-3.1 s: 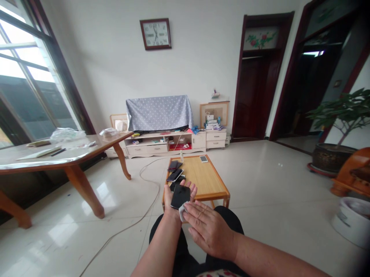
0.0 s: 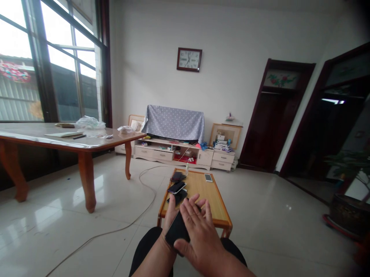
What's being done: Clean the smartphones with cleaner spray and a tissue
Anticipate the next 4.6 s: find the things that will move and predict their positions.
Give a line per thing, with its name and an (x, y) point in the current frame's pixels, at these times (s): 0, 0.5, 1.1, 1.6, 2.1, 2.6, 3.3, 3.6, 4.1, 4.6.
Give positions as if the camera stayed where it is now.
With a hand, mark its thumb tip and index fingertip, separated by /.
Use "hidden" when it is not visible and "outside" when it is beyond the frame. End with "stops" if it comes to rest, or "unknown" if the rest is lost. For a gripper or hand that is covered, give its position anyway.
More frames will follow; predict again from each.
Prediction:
black smartphone: hidden (181, 216) (178, 225) (178, 228) (181, 217) (180, 216) (178, 212) (181, 210) (181, 204) (184, 225)
white tissue: hidden hidden hidden hidden hidden (165, 231) (171, 227) (174, 226) (179, 223) (182, 202)
right hand: (172, 250)/(178, 209) (164, 272)/(169, 222) (176, 238)/(182, 205) (171, 244)/(178, 208) (165, 266)/(170, 220) (166, 261)/(166, 230) (183, 243)/(177, 220) (182, 247)/(173, 227) (181, 226)/(175, 213) (184, 202)/(181, 200)

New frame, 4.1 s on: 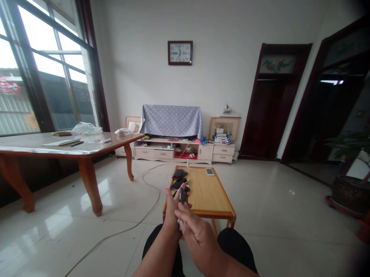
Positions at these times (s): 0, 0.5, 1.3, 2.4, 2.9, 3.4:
black smartphone: (182, 202) (186, 222) (187, 224) (182, 209) (188, 215) (189, 216)
white tissue: (179, 222) (182, 200) (189, 217) (194, 220) (185, 217) (184, 220)
left hand: (167, 189)/(184, 186) (174, 191)/(191, 186) (188, 200)/(197, 197) (180, 196)/(183, 192) (184, 201)/(185, 201) (187, 201)/(189, 201)
right hand: (182, 225)/(175, 213) (183, 201)/(181, 198) (195, 222)/(187, 215) (195, 224)/(194, 224) (191, 224)/(189, 224) (190, 226)/(189, 227)

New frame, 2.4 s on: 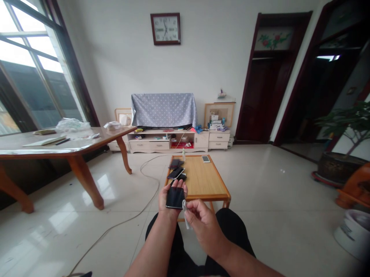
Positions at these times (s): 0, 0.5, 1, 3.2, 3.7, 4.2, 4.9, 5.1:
black smartphone: (175, 198) (182, 202) (183, 203) hidden (177, 209) (177, 211) (178, 206) (174, 206)
white tissue: (185, 208) (176, 205) (176, 208) (171, 212) (177, 198) (182, 191) (174, 196) (186, 191)
left hand: (172, 185)/(176, 181) (177, 189)/(179, 189) (181, 189)/(182, 189) unknown
right hand: (186, 211)/(186, 211) (182, 212)/(181, 212) (182, 214)/(181, 215) (175, 248)/(173, 211) (178, 231)/(177, 203) (180, 222)/(180, 196) (176, 229)/(175, 199) (183, 219)/(183, 193)

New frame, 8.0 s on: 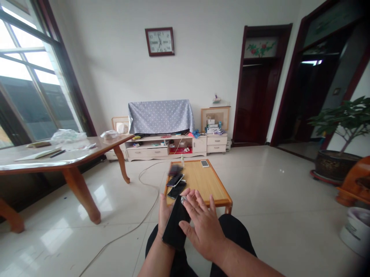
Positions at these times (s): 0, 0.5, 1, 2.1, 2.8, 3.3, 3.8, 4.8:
black smartphone: (176, 222) (179, 223) (180, 223) (185, 221) (176, 214) (172, 213) (170, 214) (167, 217)
white tissue: (184, 199) (180, 198) (178, 221) (180, 214) (183, 214) (171, 219) (169, 210) (164, 211)
left hand: (165, 194)/(188, 188) (168, 194)/(192, 190) (169, 198)/(185, 196) (174, 196)/(189, 196) (164, 195)/(181, 189) (157, 195)/(175, 186) unknown
right hand: (181, 225)/(181, 201) (177, 223)/(178, 200) (181, 246)/(177, 222) (184, 236)/(179, 218) (183, 234)/(179, 218) (171, 255)/(170, 222) (166, 246)/(167, 215) (163, 250)/(164, 213)

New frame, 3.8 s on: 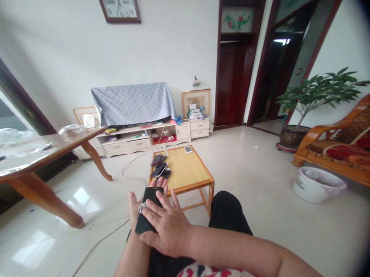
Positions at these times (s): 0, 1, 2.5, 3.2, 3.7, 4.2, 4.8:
black smartphone: (148, 210) (143, 214) hidden hidden (166, 204) (174, 206) (168, 206)
white tissue: (142, 208) (135, 211) (158, 197) (156, 201) (163, 193) (171, 185) (164, 193)
right hand: (139, 248)/(140, 214) (134, 254)/(136, 213) (160, 232)/(158, 200) (156, 239)/(155, 205) unknown

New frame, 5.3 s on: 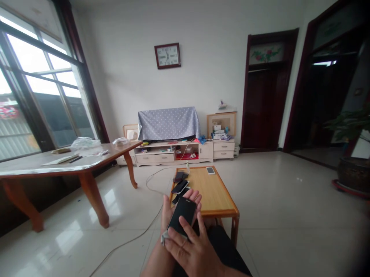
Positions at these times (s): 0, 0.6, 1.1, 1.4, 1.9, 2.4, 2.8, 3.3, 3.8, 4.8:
black smartphone: (182, 220) (178, 224) (176, 214) (177, 209) (180, 211) (181, 213) (181, 215) (184, 214) (187, 214) (188, 216)
white tissue: (165, 237) (187, 205) (178, 227) (177, 220) (181, 221) stops
left hand: (169, 196)/(193, 191) (165, 197)/(188, 189) (160, 200)/(176, 195) (161, 198)/(174, 194) (163, 200)/(176, 197) (163, 200)/(177, 198) (164, 201)/(178, 200) (167, 199)/(180, 199) (172, 199)/(182, 201) (174, 200)/(183, 202)
right hand: outside/(169, 234) (186, 240)/(185, 213) (189, 232)/(177, 227) (184, 228)/(177, 223) (186, 224)/(182, 226) (189, 225)/(186, 226) (190, 228)/(187, 228) stops

